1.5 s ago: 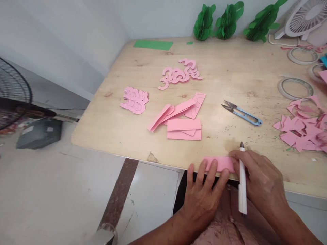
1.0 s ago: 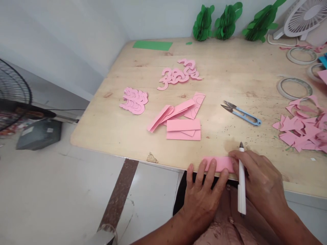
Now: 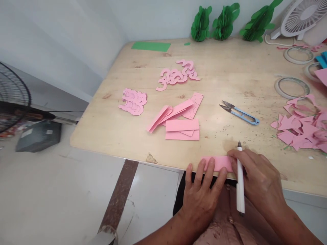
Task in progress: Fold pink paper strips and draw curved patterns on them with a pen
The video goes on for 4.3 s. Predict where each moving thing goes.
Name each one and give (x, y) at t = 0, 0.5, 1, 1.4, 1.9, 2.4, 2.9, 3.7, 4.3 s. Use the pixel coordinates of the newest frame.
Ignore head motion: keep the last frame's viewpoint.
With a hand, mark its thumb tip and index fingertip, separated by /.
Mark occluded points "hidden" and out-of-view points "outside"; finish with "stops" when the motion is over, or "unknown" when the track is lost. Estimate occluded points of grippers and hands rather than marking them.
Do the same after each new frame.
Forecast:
white pen: (240, 179) (240, 179) (241, 178) (257, 188) (248, 185) (261, 191) (252, 185) stops
right hand: (235, 160)/(230, 155) (237, 160)/(230, 157) (236, 159)/(230, 155) (241, 166)/(235, 160) (242, 163)/(234, 159) (243, 165)/(239, 162) (240, 163)/(235, 160) stops

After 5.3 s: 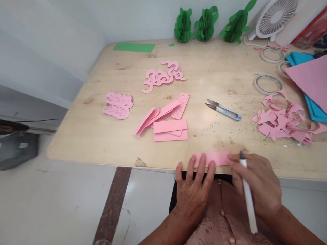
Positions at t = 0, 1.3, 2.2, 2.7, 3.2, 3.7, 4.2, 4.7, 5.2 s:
folded pink paper strip: (211, 159) (211, 160) (208, 162) (208, 169) (193, 166) (210, 169) (215, 164) (220, 163) (227, 150)
white pen: (248, 193) (240, 197) (238, 199) (248, 155) (252, 115) stops
folded pink paper strip: (145, 121) (145, 121) (145, 121) (145, 121) (145, 121) (145, 121) (150, 118) (144, 124) (211, 155)
left hand: (207, 179)/(213, 163) (212, 180)/(218, 165) (189, 183)/(194, 168) (189, 178)/(201, 174) (193, 178)/(192, 167) (214, 180)/(211, 172) (147, 121)/(141, 115) (137, 140)/(144, 138) (156, 120)/(156, 115)
right hand: (232, 170)/(225, 166) (231, 179)/(222, 174) (228, 180)/(219, 176) (247, 143)/(238, 135) (257, 105)/(242, 101) (206, 173)/(208, 173) (215, 164)/(216, 165) (221, 167)/(210, 160) (228, 149)/(228, 156)

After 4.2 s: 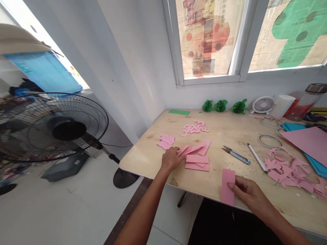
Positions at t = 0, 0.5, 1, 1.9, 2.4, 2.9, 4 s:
folded pink paper strip: (228, 186) (231, 185) (238, 180) (233, 177) stops
folded pink paper strip: (183, 151) (182, 152) (230, 181) stops
left hand: (182, 152)/(179, 148) (177, 161)/(180, 161) (189, 151)/(189, 149) (179, 152)/(177, 154) (183, 156)/(181, 153) (183, 150)/(180, 146) (182, 159)/(177, 156)
right hand: (227, 183)/(230, 191) (231, 185)/(225, 185) (237, 178)/(241, 188) (234, 173)/(245, 183) (234, 173)/(244, 184) (234, 174)/(243, 184) (235, 173)/(245, 182)

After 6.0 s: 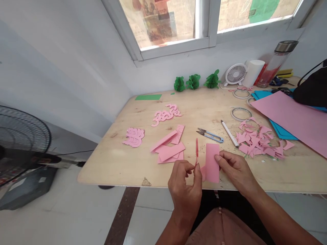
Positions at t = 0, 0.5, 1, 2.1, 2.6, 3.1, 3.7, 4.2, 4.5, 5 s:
folded pink paper strip: (212, 163) (211, 157) (211, 165) (214, 168) (212, 168) (212, 168) (212, 170) stops
curved pink paper template: (197, 151) (208, 158) (210, 165) (213, 169) (211, 169) (210, 168) (211, 170) stops
left hand: (197, 166)/(199, 175) (206, 171)/(211, 174) (205, 168)/(203, 159) (211, 165)/(209, 170) (209, 163)/(207, 170) (208, 161)/(206, 166) (209, 161)/(207, 167) (207, 162)/(202, 163) (207, 163)/(205, 165) (210, 165)/(207, 169)
right hand: (214, 155)/(220, 169) (213, 157)/(219, 171) (211, 158)/(217, 169) (209, 161)/(217, 169) (210, 160)/(215, 171) (209, 160)/(215, 171) (209, 161)/(212, 170) (210, 161)/(214, 172) stops

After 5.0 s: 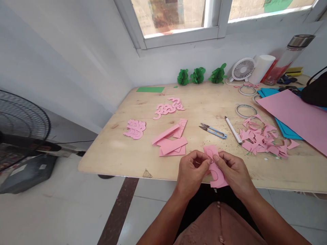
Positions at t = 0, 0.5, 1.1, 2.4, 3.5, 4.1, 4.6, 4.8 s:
folded pink paper strip: (217, 166) (221, 163) (220, 161) (218, 162) (219, 164) (219, 165) (222, 163) (223, 162)
curved pink paper template: (216, 167) (219, 164) (219, 162) (217, 163) (218, 165) (218, 166) (221, 164) (222, 163)
left hand: (213, 160)/(210, 164) (211, 158)/(208, 162) (217, 140)/(219, 140) (215, 151)/(207, 159) (213, 153)/(215, 160) (213, 152)/(213, 163) (222, 169)/(221, 170) (228, 183)/(224, 174)
right hand: (213, 155)/(218, 168) (216, 154)/(219, 166) (217, 150)/(219, 163) (216, 154)/(217, 165) (216, 156)/(217, 167) (217, 156)/(220, 169) (221, 153)/(224, 167) (224, 152)/(226, 167)

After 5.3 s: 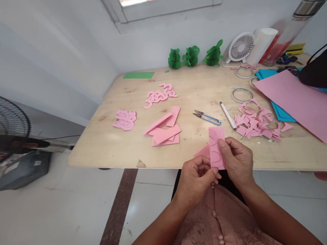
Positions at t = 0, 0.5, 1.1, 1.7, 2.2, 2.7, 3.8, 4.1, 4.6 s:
folded pink paper strip: (218, 148) (218, 149) (218, 149) (216, 149) (216, 150) (215, 149) (215, 150) (215, 149) (224, 141)
curved pink paper template: (216, 149) (216, 150) (216, 150) (214, 150) (214, 151) (213, 150) (213, 150) (213, 150) (222, 142)
folded pink paper strip: (203, 152) (203, 152) (203, 152) (203, 152) hidden hidden hidden hidden (215, 162)
left hand: (223, 167)/(218, 171) (223, 164)/(221, 171) (222, 164)/(220, 172) (219, 162)/(218, 171) (219, 164)/(217, 172) (218, 161)/(216, 170) (218, 161)/(216, 171) (218, 162)/(217, 170) (211, 175)/(217, 166)
right hand: (219, 140)/(224, 156) (220, 143)/(222, 155) (219, 143)/(223, 157) (216, 142)/(220, 156) (216, 143)/(219, 157) (215, 142)/(218, 154) (215, 142)/(218, 153) (215, 142)/(217, 153) (225, 134)/(228, 146)

